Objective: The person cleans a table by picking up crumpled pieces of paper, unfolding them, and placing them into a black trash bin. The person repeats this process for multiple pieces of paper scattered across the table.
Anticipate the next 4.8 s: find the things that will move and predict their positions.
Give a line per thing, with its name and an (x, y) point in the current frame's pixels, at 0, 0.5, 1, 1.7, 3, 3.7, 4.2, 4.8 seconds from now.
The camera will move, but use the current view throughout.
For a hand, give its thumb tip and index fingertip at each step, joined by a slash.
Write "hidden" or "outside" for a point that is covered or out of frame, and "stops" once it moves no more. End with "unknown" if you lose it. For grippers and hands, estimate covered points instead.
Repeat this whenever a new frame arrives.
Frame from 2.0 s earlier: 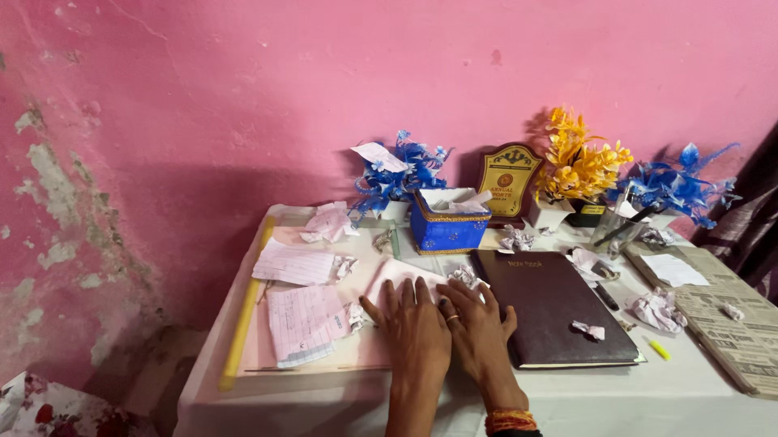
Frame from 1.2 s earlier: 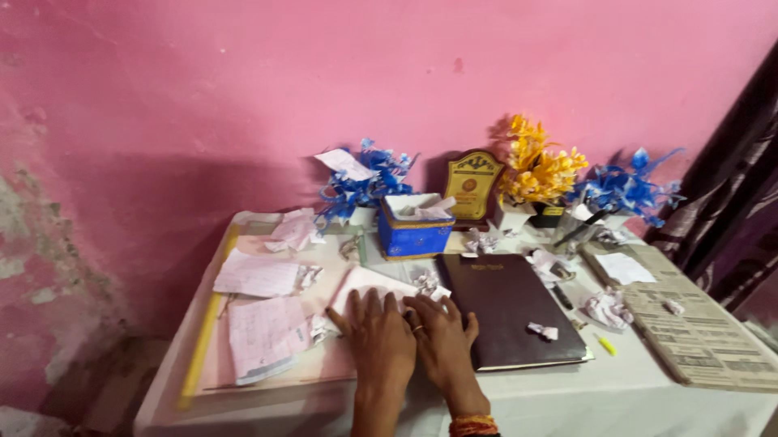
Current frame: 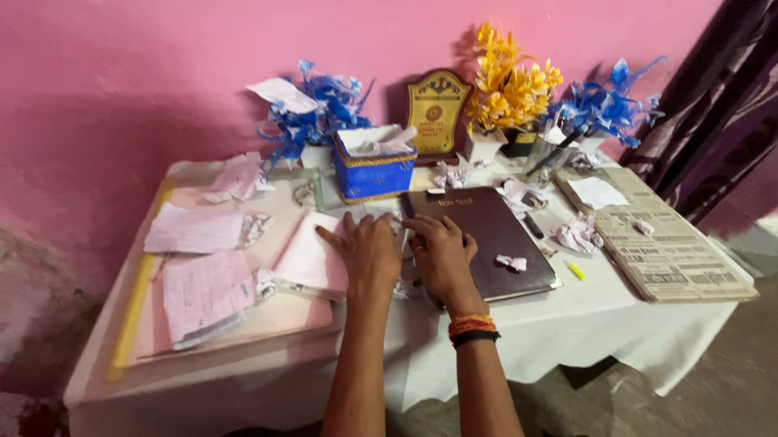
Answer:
crumpled white paper ball: (396, 226) (396, 226) (396, 225) (433, 211) (471, 206) (470, 203) (469, 210) (472, 199)
left hand: (392, 235)/(388, 219) (383, 232)/(386, 217) (382, 229)/(383, 220) (416, 210)/(413, 204) (460, 207)/(462, 198) (463, 207)/(459, 185) (456, 211)/(460, 200) (454, 192)/(453, 174)
right hand: (416, 241)/(405, 223) (416, 241)/(405, 224) (433, 229)/(422, 212) (436, 222)/(437, 193) (478, 217)/(483, 188) (486, 206)/(481, 196) (494, 203)/(485, 190) (502, 207)/(499, 187)

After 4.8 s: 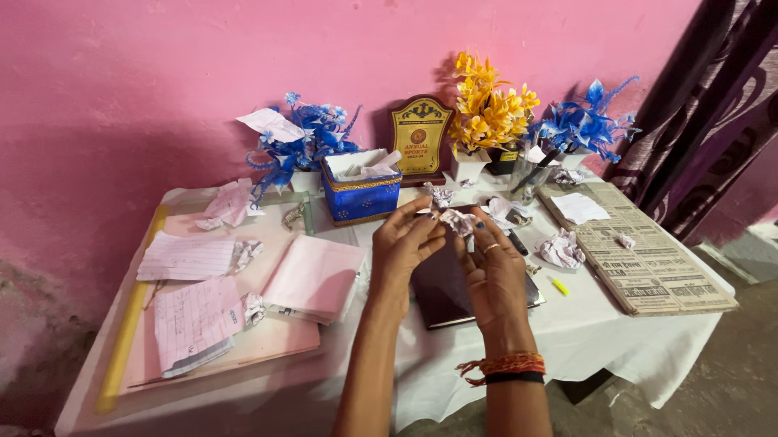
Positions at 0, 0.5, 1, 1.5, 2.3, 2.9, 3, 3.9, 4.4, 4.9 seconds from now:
crumpled white paper ball: (456, 221) (456, 232) (453, 244) (465, 237) (458, 238) (456, 234) (455, 231) (461, 226) stops
left hand: (432, 217)/(431, 199) (468, 241)/(463, 222) (450, 225)/(447, 220) (460, 228)/(467, 220) (447, 234)/(452, 221) (457, 234)/(448, 217) (448, 234)/(445, 225) (455, 231)/(448, 224) (467, 227)/(457, 219) (463, 233)/(458, 218)
right hand: (480, 230)/(477, 210) (470, 232)/(464, 233) (470, 227)/(458, 232) (488, 227)/(473, 227) (480, 232)/(467, 221) (472, 240)/(470, 219) (472, 240)/(470, 216) (464, 235)/(460, 205) (469, 238)/(465, 213) (473, 228)/(464, 210)

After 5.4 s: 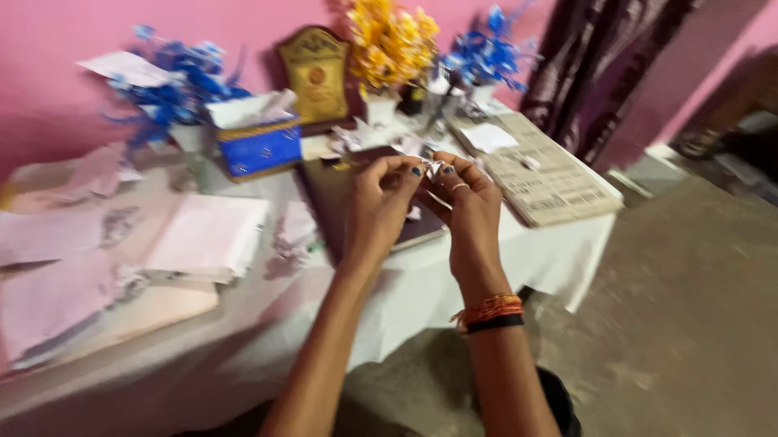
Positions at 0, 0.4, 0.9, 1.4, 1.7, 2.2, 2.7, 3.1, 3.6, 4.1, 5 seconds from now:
crumpled white paper ball: (430, 169) (589, 283) hidden hidden hidden (525, 406) (530, 388) (518, 395) (515, 398) (506, 387) hidden
black lined trash bin: (557, 403) (557, 403) (557, 403) (539, 390) (519, 371) (505, 362) (494, 362) stops
left hand: (420, 168)/(421, 164) (519, 273)/(516, 265) (515, 411)/(515, 387) (524, 427)/(510, 396) (503, 413)/(496, 382) (493, 422)/(486, 387) (482, 408)/(479, 382) (473, 377)/(472, 357) (469, 381)/(470, 363) (477, 380)/(479, 360) (299, 201)/(296, 185)
right hand: (447, 174)/(437, 160) (596, 261)/(578, 254) (583, 400)/(575, 399) (547, 421)/(563, 420) (521, 409)/(537, 407) (509, 411)/(524, 402) (519, 388)/(524, 380) (518, 388)/(510, 376) (511, 394)/(512, 385) (519, 376)/(526, 358) (397, 226)/(388, 202)

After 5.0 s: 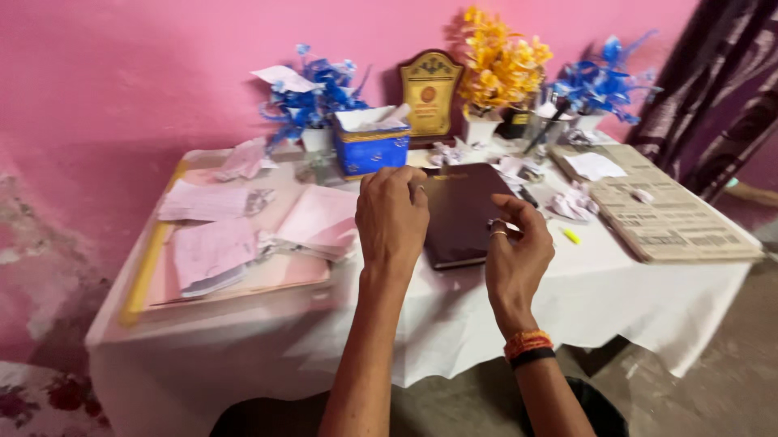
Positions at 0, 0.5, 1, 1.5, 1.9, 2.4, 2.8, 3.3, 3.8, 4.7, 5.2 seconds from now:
crumpled white paper ball: (395, 247) (395, 247) (392, 248) (424, 196) (425, 188) (424, 197) (422, 189) (413, 192) (412, 194) (440, 211) (450, 215)
left hand: (419, 192)/(418, 178) (348, 207)/(345, 186) (361, 211)/(359, 197) (405, 179)/(404, 175) (420, 193)/(416, 181) (406, 195)/(412, 193) (397, 192)/(404, 190) (392, 191)/(390, 191) (386, 182)/(392, 181) (419, 202)/(428, 205) (431, 202)/(433, 203)
right hand: (503, 226)/(497, 202) (420, 210)/(418, 192) (392, 251)/(377, 227) (414, 194)/(419, 189) (435, 186)/(428, 179) (433, 186)/(424, 190) (440, 184)/(432, 192) (424, 192)/(425, 176) (436, 183)/(424, 183) (460, 218)/(449, 207) (468, 221)/(459, 211)

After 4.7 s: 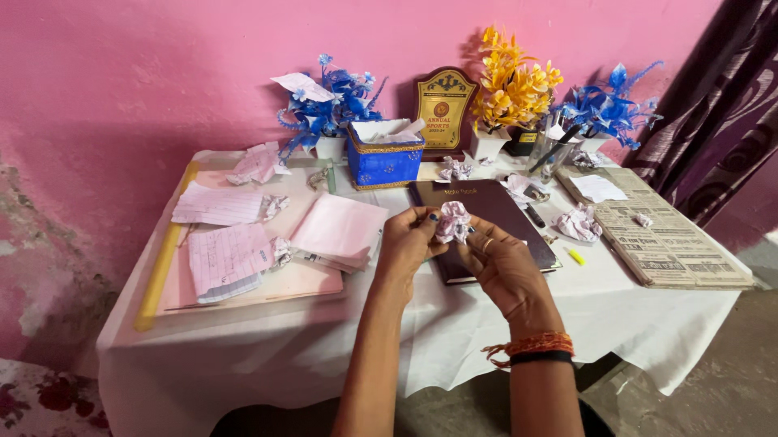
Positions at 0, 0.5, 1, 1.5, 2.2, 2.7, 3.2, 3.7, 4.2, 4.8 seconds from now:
crumpled white paper ball: (452, 222) (460, 226) (445, 218) (444, 217) (452, 203) (457, 199) (456, 205) (460, 211) (466, 207) (473, 208)
left hand: (435, 214)/(444, 217) (449, 215)/(449, 215) (434, 201)/(437, 207) (433, 203)/(429, 209) (441, 207)/(443, 198) (442, 203)/(443, 194) (450, 203)/(446, 192) (451, 209)/(450, 189) (459, 207)/(460, 197) (457, 202)/(455, 184)
right hand: (475, 231)/(464, 220) (480, 235)/(472, 224) (455, 228)/(451, 211) (453, 227)/(448, 218) (488, 212)/(478, 205) (469, 219)/(460, 203) (490, 214)/(470, 201) (472, 215)/(467, 202) (481, 218)/(485, 193) (488, 206)/(480, 193)

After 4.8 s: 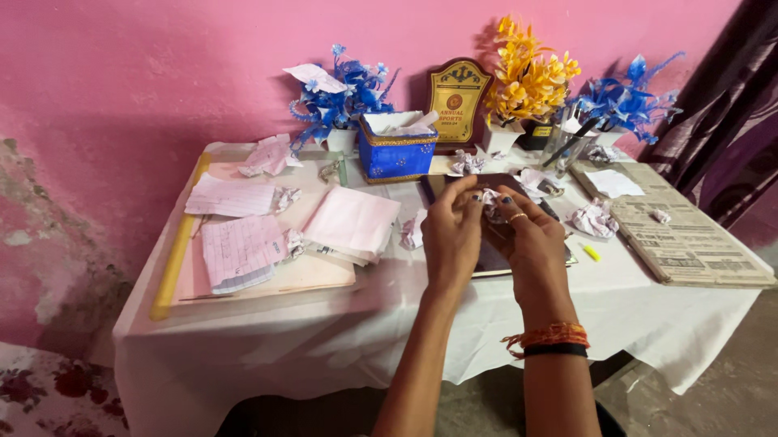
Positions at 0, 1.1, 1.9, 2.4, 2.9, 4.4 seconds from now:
crumpled white paper ball: (491, 204) hidden (506, 206) (505, 204) (515, 220) hidden
left hand: (476, 198)/(473, 179) (484, 197)/(484, 189) (493, 200)/(487, 187) (499, 202)/(496, 192) (481, 190)/(483, 183) (502, 195)/(508, 190)
right hand: (507, 203)/(498, 189) (541, 222)/(548, 225) (502, 213)/(497, 184) (513, 207)/(509, 178) (516, 204)/(516, 185) (508, 197)/(504, 166)

